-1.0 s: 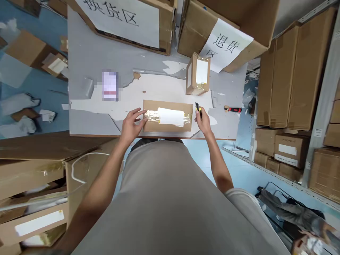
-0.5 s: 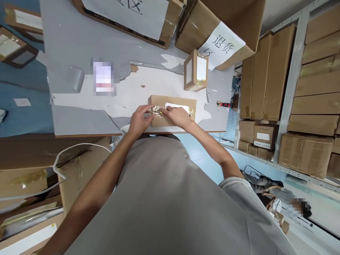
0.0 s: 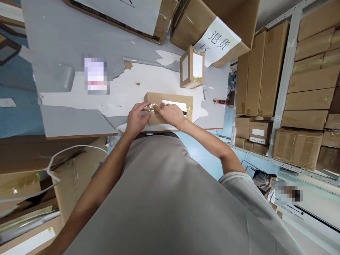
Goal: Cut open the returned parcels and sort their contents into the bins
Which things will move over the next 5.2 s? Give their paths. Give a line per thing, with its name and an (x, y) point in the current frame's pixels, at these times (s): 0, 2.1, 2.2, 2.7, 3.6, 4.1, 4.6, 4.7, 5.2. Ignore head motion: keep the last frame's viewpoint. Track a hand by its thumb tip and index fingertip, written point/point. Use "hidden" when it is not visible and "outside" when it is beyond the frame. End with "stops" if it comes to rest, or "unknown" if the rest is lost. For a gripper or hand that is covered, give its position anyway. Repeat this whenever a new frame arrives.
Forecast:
long taped cardboard parcel: (169, 108) (172, 110) (172, 109) (175, 107) (175, 106) (176, 107) (178, 105) (177, 105) (175, 107)
yellow and black utility knife: (159, 107) (194, 108) (192, 107) (173, 115) (166, 121) (165, 127) (198, 114) (197, 115) (193, 111)
left hand: (151, 113)/(151, 103) (156, 108)/(154, 106) (152, 103)/(151, 101) (161, 99)/(155, 94) (160, 100)/(154, 96) (164, 97)/(154, 95) (192, 106)/(190, 96) (195, 107)/(193, 98) (193, 109)/(193, 101)
right hand: (163, 109)/(157, 107) (193, 107)/(191, 99) (190, 108)/(189, 100) (174, 116)/(170, 106) (166, 122)/(163, 122) (170, 132)/(165, 126) (198, 115)/(194, 113) (197, 116)/(193, 115) (195, 114)/(191, 111)

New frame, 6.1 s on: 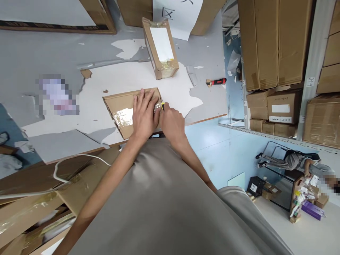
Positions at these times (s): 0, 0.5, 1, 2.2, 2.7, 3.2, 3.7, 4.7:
long taped cardboard parcel: (133, 112) (137, 113) (136, 113) (128, 119) (143, 109) (143, 108) (143, 108) (149, 110)
yellow and black utility knife: (163, 106) (170, 120) (166, 110) (168, 116) (157, 106) (130, 118) (130, 115) (178, 110)
left hand: (162, 108)/(161, 96) (163, 109)/(163, 96) (162, 108)/(162, 97) (100, 141)/(93, 125) (125, 122)/(117, 110) (128, 121)/(121, 110) (126, 120)/(119, 110) (127, 116)/(119, 113)
right hand: (163, 110)/(163, 109) (173, 126)/(170, 123) (170, 118)/(169, 113) (164, 110)/(164, 113) (156, 110)/(155, 103) (135, 118)/(134, 117) (137, 111)/(137, 114) (179, 111)/(175, 115)

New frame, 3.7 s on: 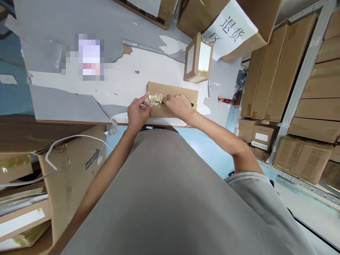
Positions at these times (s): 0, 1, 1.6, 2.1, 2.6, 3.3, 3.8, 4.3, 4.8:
long taped cardboard parcel: (171, 100) (172, 104) (171, 102) (159, 100) (178, 104) stops
yellow and black utility knife: (164, 102) (209, 112) (219, 112) (197, 114) (212, 107) (180, 114) (169, 113) (168, 125) (211, 114)
left hand: (153, 105)/(149, 94) (154, 102)/(148, 96) (157, 98)/(148, 94) (129, 97)/(119, 89) (159, 105)/(155, 100) (167, 95)/(165, 87) (166, 95)/(166, 88) (166, 94)/(164, 88) (168, 89)/(162, 81)
right hand: (174, 101)/(168, 103) (203, 113)/(196, 115) (210, 111)/(205, 112) (192, 105)/(188, 108) (204, 108)/(204, 102) (177, 116)/(175, 105) (169, 116)/(168, 105) (169, 130)/(165, 124) (203, 115)/(203, 109)

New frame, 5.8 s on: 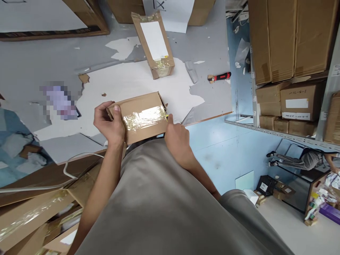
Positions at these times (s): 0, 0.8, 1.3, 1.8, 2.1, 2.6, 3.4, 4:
long taped cardboard parcel: (140, 118) (127, 122) (121, 127) (141, 119) (135, 117) (136, 110) (124, 108) (133, 112)
yellow and black utility knife: (168, 118) (187, 107) (168, 125) stops
left hand: (117, 108)/(111, 103) (93, 115)/(82, 112) unknown
right hand: (172, 129)/(168, 113) (186, 110)/(188, 102) (158, 112)/(153, 115) (171, 113)/(170, 102) (158, 94)/(159, 87) (149, 68)/(156, 69) (148, 110)/(139, 104) (162, 105)/(150, 92)

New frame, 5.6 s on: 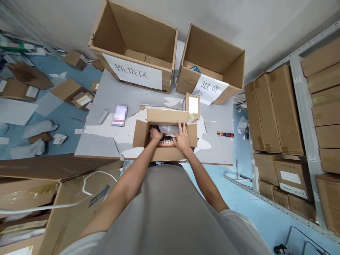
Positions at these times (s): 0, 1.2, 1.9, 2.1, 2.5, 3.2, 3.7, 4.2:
long taped cardboard parcel: (166, 136) (110, 123) (110, 123) (110, 123) (110, 123) (110, 123) (110, 123) hidden
black and orange book: (166, 140) hidden (104, 114) (92, 102) (110, 119) (123, 107) (127, 113) hidden
left hand: (163, 132)/(157, 126) (154, 103)/(164, 104) (145, 123)/(153, 120) (157, 128)/(161, 122) (149, 121)/(153, 113) (171, 134)/(168, 115) (156, 126)/(158, 119) (144, 117)/(145, 121)
right hand: (175, 137)/(173, 137) (170, 127)/(171, 120) (171, 115)/(178, 111) (149, 124)/(162, 111) (180, 122)/(179, 118) (162, 123)/(166, 116) (183, 121)/(181, 117) (181, 128)/(181, 124)

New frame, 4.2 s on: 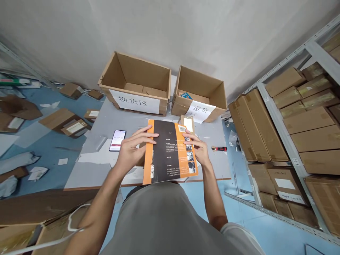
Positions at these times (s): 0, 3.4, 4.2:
left hand: (155, 141)/(154, 144) outside (189, 214)/(193, 205)
right hand: (185, 147)/(184, 144) outside (202, 225)/(200, 224)

